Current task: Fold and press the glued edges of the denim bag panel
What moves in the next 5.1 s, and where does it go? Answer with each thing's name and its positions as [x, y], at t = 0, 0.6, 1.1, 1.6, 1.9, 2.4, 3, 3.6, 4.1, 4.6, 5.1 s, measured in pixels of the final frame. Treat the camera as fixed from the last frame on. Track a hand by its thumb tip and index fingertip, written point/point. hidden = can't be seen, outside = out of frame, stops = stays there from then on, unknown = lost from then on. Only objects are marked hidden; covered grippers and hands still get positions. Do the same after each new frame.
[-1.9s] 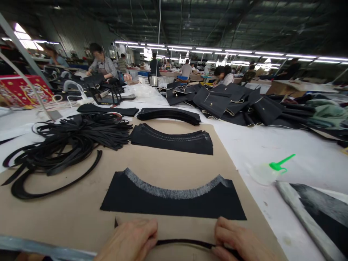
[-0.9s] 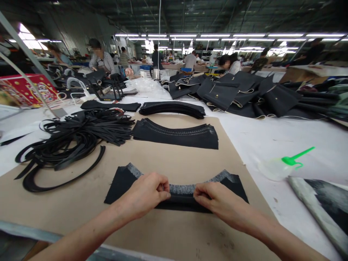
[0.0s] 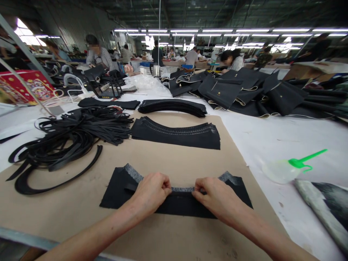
left hand: [169, 191]/[170, 194] [167, 191]/[169, 194] [168, 191]/[170, 193] [167, 191]/[169, 195] [166, 191]/[168, 192] [169, 199]/[188, 195] [176, 208]/[199, 195] [180, 206]/[202, 195] [193, 206]/[211, 193] [196, 204]/[212, 194] [197, 203]/[212, 194]
right hand: [198, 191]/[198, 197] [198, 192]/[198, 198] [196, 192]/[199, 199] [197, 191]/[199, 198] [196, 191]/[199, 196] [196, 195]/[203, 193] [217, 188]/[219, 191] [213, 189]/[217, 191] [228, 185]/[226, 182] [232, 183]/[228, 181] [234, 181]/[229, 173]

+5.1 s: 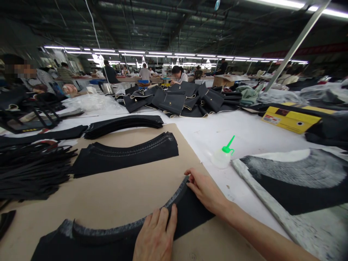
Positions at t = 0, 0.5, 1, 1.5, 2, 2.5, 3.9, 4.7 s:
narrow curved black strip: [139, 228] [141, 229] [143, 227] [138, 229] [140, 225] [141, 225] [131, 230] [129, 233]
left hand: [162, 226]/[175, 207] [169, 226]/[175, 206] [140, 245]/[148, 234] [77, 241]/[88, 233] [76, 238]/[79, 241] [82, 235]/[82, 234] [65, 232]/[67, 224] [46, 247]/[53, 243]
right hand: [191, 183]/[185, 177] [189, 183]/[188, 184] unknown

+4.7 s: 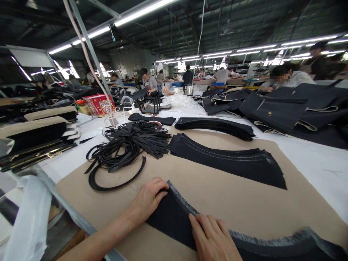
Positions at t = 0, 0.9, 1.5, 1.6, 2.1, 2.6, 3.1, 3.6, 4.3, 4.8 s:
narrow curved black strip: [229, 239] [200, 224] [200, 224] [200, 224] [200, 224] [204, 228] [201, 226] [197, 226] [198, 225] [203, 225]
left hand: [166, 193]/[169, 193] [160, 199]/[169, 198] [160, 200]/[166, 199] [160, 201]/[167, 199] [158, 202]/[167, 199] [161, 201]/[167, 193] [160, 199]/[167, 195] [160, 199]/[167, 194] [159, 200]/[166, 194] [156, 196]/[165, 191]
right hand: [202, 232]/[189, 216] [173, 188]/[168, 188] [173, 188]/[166, 187] [172, 188]/[167, 187] [172, 188]/[166, 186] [173, 194]/[171, 196] [174, 194]/[170, 198] [176, 194]/[171, 199] [174, 193]/[172, 199] [182, 202]/[170, 195]

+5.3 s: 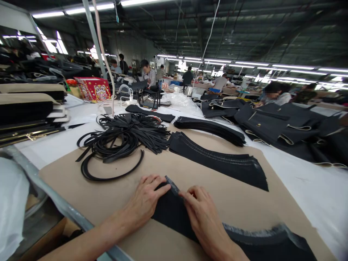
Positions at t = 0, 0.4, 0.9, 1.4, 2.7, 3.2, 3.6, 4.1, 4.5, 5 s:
black denim panel with glued curved edge: [215, 238] [215, 238] [215, 238] [210, 228] [213, 238] [213, 240] [210, 243] stops
narrow curved black strip: [221, 229] [220, 230] [217, 227] [215, 219] [222, 231] [221, 232] stops
left hand: [158, 191]/[172, 188] [160, 183]/[168, 184] [160, 182]/[167, 183] [163, 176]/[164, 170] [161, 186]/[168, 184] [163, 182]/[171, 178] [165, 189]/[170, 193] [165, 188]/[169, 195] [159, 183]/[167, 191] [156, 181]/[165, 188]
right hand: [188, 200]/[177, 195] [186, 201]/[174, 195] [174, 187]/[172, 182] [175, 185]/[175, 187] [175, 196]/[172, 193] [175, 201]/[171, 196] [176, 199]/[171, 196] [177, 202]/[169, 200] [177, 207]/[168, 198] [178, 207]/[169, 198]

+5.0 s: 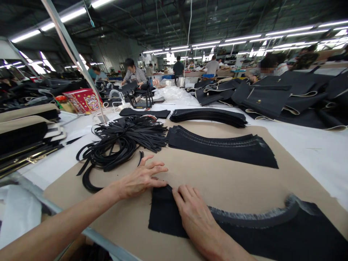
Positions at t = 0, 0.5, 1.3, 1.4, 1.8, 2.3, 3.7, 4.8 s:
black denim panel with glued curved edge: [226, 231] [226, 231] [240, 237] [240, 237] [242, 238] [244, 239] [243, 241] [240, 253]
narrow curved black strip: [228, 221] [229, 221] [242, 225] [243, 225] [244, 225] [246, 226] [242, 228] [239, 238]
left hand: [156, 180]/[167, 186] [155, 180]/[166, 185] [173, 196]/[180, 192] [174, 197]/[183, 194] [178, 199]/[191, 205] [176, 208]/[195, 208] [192, 229]/[209, 221] [207, 243]/[223, 231]
right hand: [184, 202]/[173, 195] [181, 202]/[173, 194] [194, 208]/[188, 196] [194, 210]/[189, 200] [199, 208]/[194, 207] [204, 213]/[198, 214] [228, 231]/[229, 228] [242, 239]/[243, 242]

